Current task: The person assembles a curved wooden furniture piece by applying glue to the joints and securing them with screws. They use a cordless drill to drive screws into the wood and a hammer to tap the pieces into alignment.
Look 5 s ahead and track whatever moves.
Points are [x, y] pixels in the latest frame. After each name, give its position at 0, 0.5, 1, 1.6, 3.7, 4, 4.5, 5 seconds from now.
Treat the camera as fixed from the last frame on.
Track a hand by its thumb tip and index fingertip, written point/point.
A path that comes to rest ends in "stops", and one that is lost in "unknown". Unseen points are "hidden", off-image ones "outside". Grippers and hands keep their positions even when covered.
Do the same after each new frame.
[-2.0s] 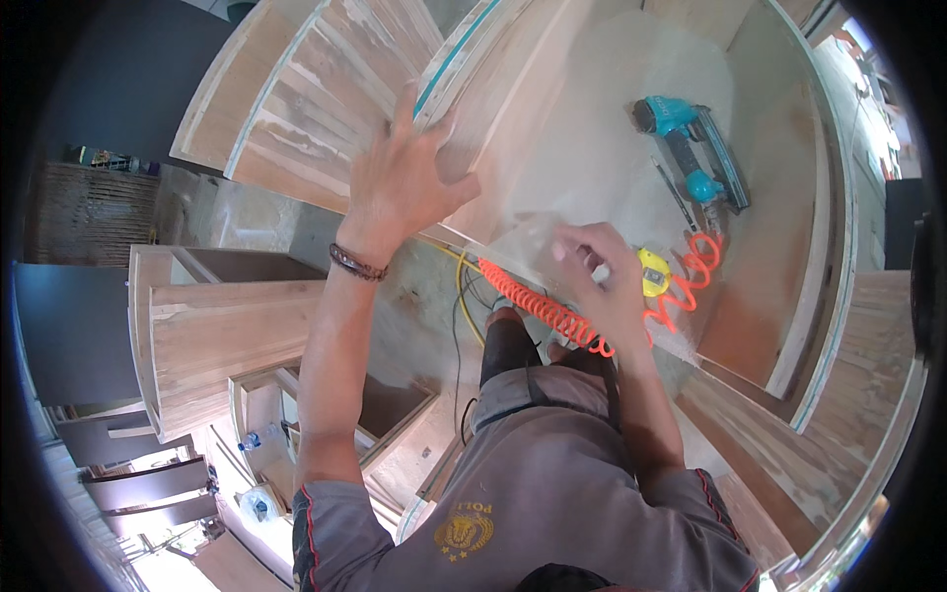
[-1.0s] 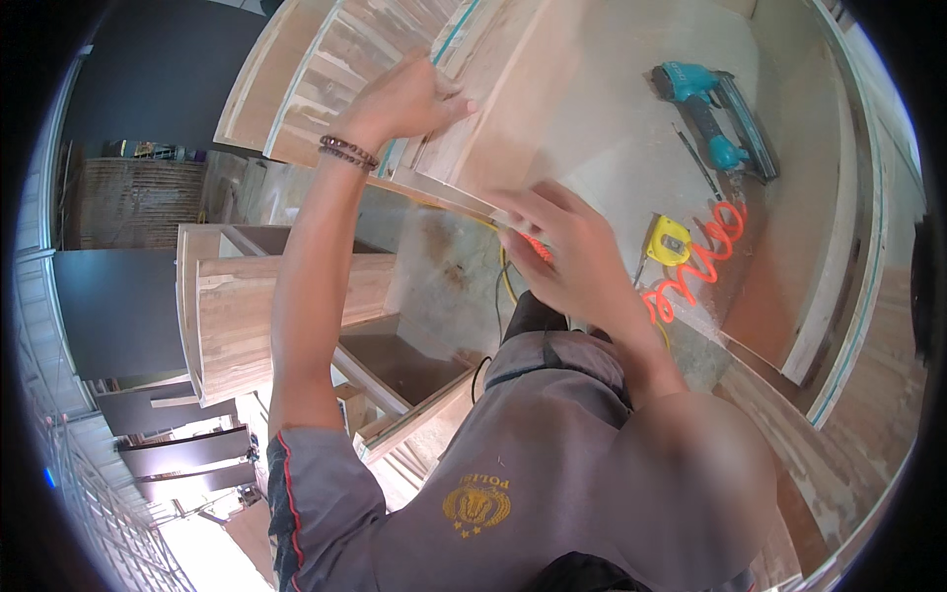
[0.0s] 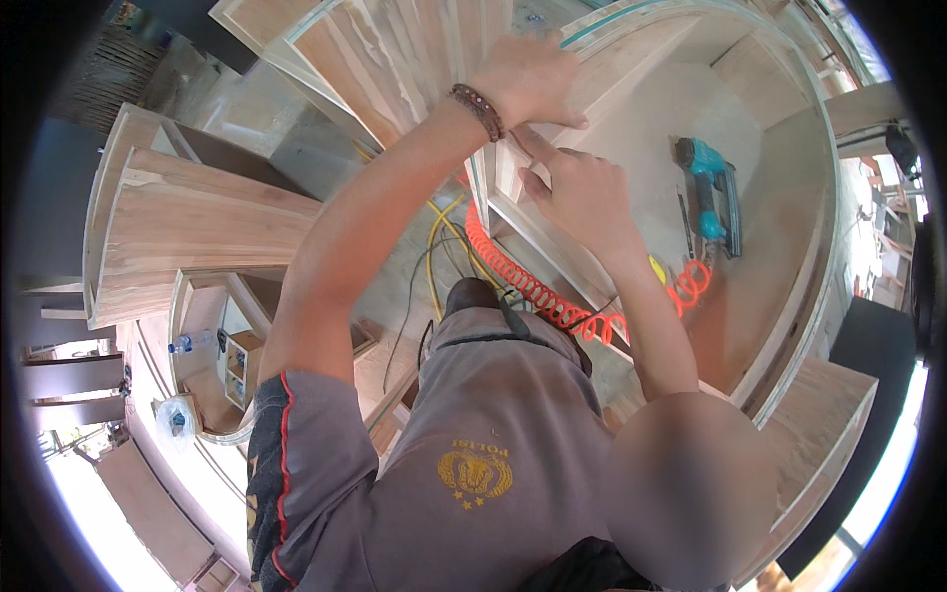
left hand: [577, 126]/[549, 84] [570, 122]/[558, 86] [566, 121]/[569, 76] [587, 95]/[606, 42] [468, 249]/[413, 206] [536, 192]/[429, 121] [543, 186]/[440, 124] [520, 228]/[443, 174]
right hand: [529, 176]/[518, 131] [537, 209]/[535, 159] [659, 228]/[670, 208] [576, 155]/[587, 120] [514, 206]/[559, 169] [512, 202]/[556, 168] [513, 206]/[557, 170] [514, 210]/[555, 173]

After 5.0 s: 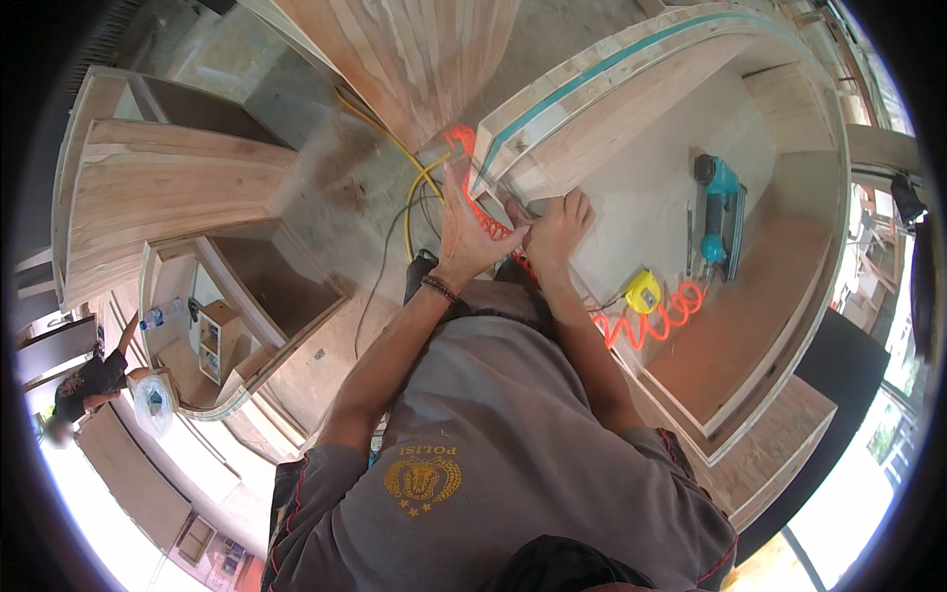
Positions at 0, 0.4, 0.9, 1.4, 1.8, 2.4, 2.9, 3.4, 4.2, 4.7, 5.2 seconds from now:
white glue bottle: hidden hidden hidden hidden hidden hidden outside outside outside [190, 131] [323, 396]
left hand: [523, 229]/[444, 162] [525, 228]/[449, 159] [484, 241]/[406, 187] [447, 267]/[427, 235] [400, 329]/[398, 299] [311, 304]/[304, 279] [255, 188]/[253, 180] outside outside [155, 125]/[200, 108] [434, 132]/[540, 143]
right hand: [516, 203]/[567, 170] [516, 205]/[562, 175] [539, 223]/[576, 189] [596, 236]/[605, 225] [438, 266]/[436, 252] [259, 180]/[258, 165] outside outside [200, 111]/[217, 111] [179, 155]/[202, 130] [313, 424]/[334, 403]

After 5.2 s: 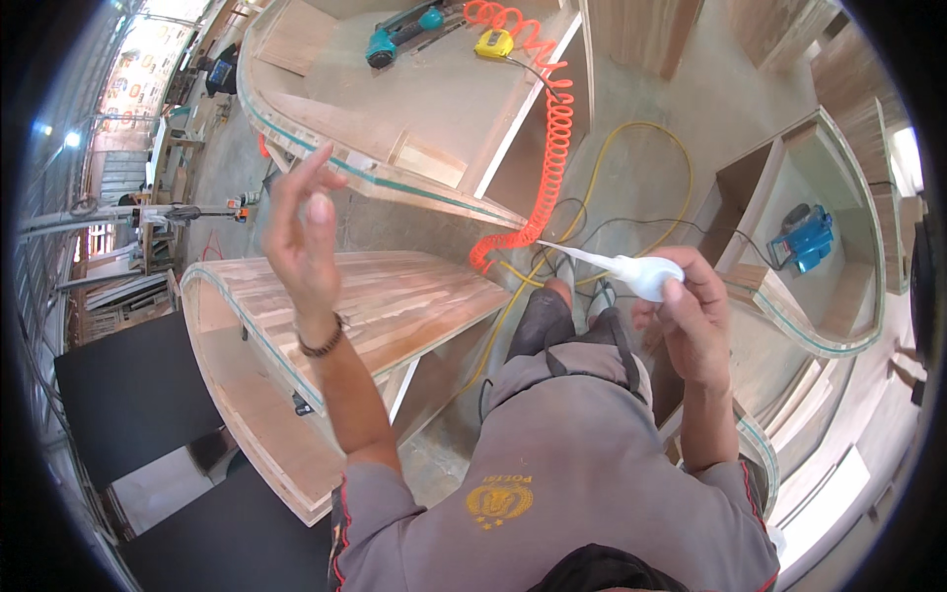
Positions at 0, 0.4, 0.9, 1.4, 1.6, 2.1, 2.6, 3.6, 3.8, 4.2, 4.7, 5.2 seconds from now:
white glue bottle: [645, 275] [606, 196] [497, 150] [452, 147] [440, 154] [436, 160] [425, 164] [408, 155] [406, 155] [409, 159] [410, 160] [529, 127]
left hand: [318, 192]/[323, 150] [426, 99]/[422, 107] [425, 135]/[410, 140] [423, 139]/[415, 144] [425, 130]/[421, 138] [427, 129]/[418, 137] [425, 127]/[417, 136] [423, 130]/[416, 138] [421, 131]/[414, 140] stops
right hand: [672, 279]/[648, 260] [613, 196]/[609, 187] [493, 159]/[506, 135] [448, 163]/[459, 129] [437, 172]/[444, 137] [438, 179]/[442, 144] [426, 182]/[433, 150] [402, 172]/[424, 148] [400, 173]/[425, 148] [408, 177]/[424, 147] [411, 178]/[423, 148] [527, 121]/[538, 127]

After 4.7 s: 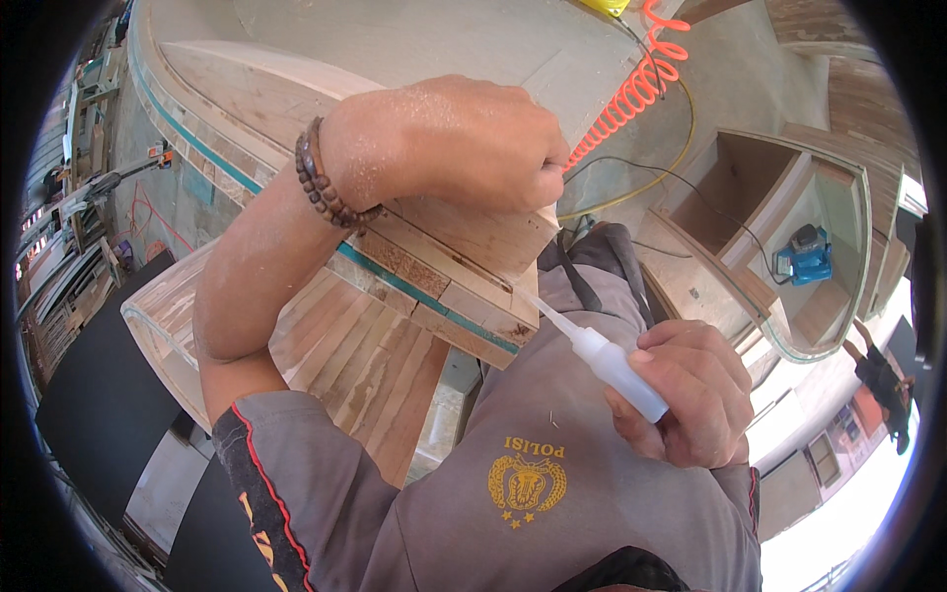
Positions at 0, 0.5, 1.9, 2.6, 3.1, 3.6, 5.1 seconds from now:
white glue bottle: [617, 373] [745, 285] [624, 174] [622, 171] [661, 167] [745, 129] [393, 0]
black and red cordless drill: hidden hidden hidden hidden hidden [318, 571] [295, 377]
left hand: [531, 175]/[506, 175] [518, 174]/[498, 176] [527, 199]/[504, 176] [528, 195]/[509, 182] [532, 182]/[496, 172] [534, 115]/[480, 5] [302, 364]/[295, 363]
right hand: [606, 387]/[642, 356] [748, 307]/[731, 269] [606, 194]/[612, 178] [605, 192]/[610, 174] [646, 176]/[637, 163] [720, 120]/[701, 92] [707, 172]/[702, 155]

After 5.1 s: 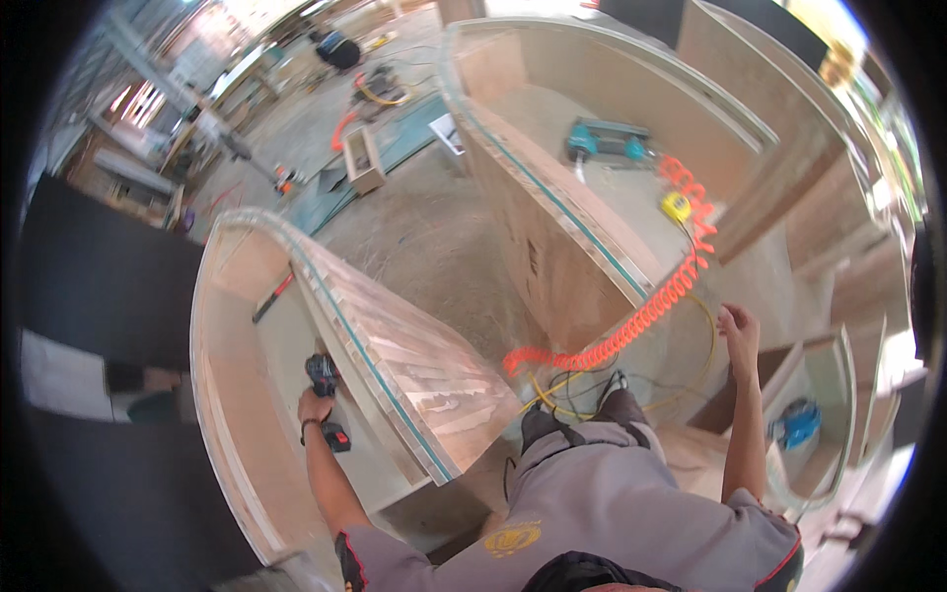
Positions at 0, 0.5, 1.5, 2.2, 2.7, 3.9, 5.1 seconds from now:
black and red cordless drill: [324, 397] [244, 435] [813, 395] [813, 540] [615, 565] [550, 554] [557, 554]
left hand: [332, 397]/[322, 393] [236, 416]/[236, 417] [782, 417]/[779, 416] [777, 470]/[780, 478] [726, 584]/[723, 589] outside outside
right hand: [724, 312]/[721, 307] [724, 320]/[721, 312] [819, 414]/[814, 380] [788, 507]/[791, 534] [603, 538]/[587, 560] [553, 529]/[550, 533] [550, 529]/[549, 532]

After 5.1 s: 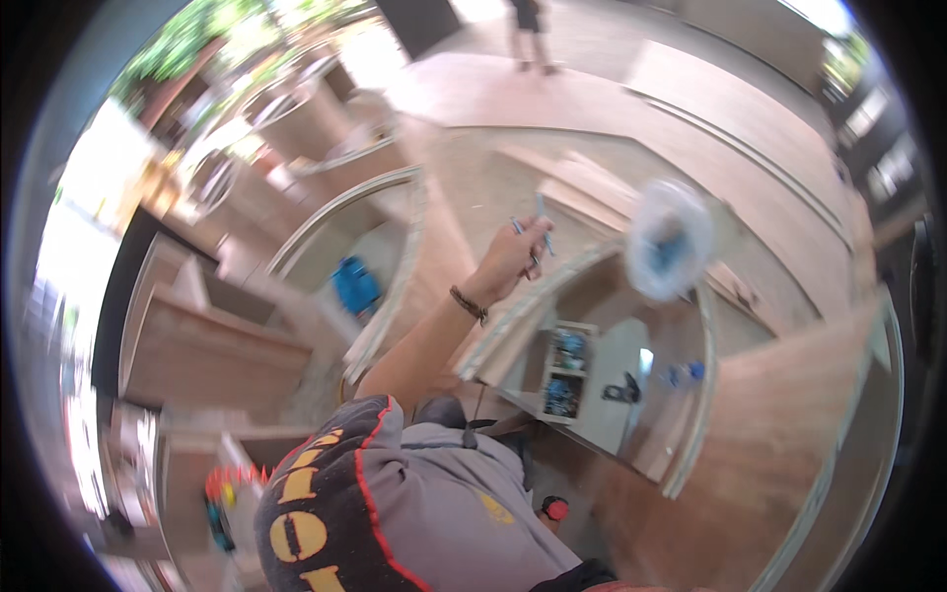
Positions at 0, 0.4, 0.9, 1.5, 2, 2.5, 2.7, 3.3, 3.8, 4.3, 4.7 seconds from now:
black and red cordless drill: [553, 511] [479, 499] [371, 466] [246, 401] [202, 474] [222, 492] [225, 492] [233, 495] [242, 503] stops
bunch of blue screws: [533, 237] [233, 382] [249, 524] [238, 520] [229, 517] stops
single blue screw: hidden hidden hidden [238, 527] [242, 532] [261, 534] [265, 541] [266, 543] [275, 550] stops
left hand: [542, 220]/[550, 232] [223, 374]/[234, 370] [242, 519]/[248, 518] [232, 523]/[233, 518] [234, 527]/[241, 527] [257, 541]/[273, 548] [260, 545]/[274, 549] [262, 543]/[265, 541] [269, 545]/[269, 540] stops
right hand: [536, 518]/[543, 514] [562, 449]/[564, 439] [433, 433]/[432, 420] [256, 417]/[252, 408] [209, 474]/[209, 481] [225, 486]/[227, 494] [229, 487]/[230, 495] [236, 492]/[238, 497] [242, 500]/[248, 505] stops

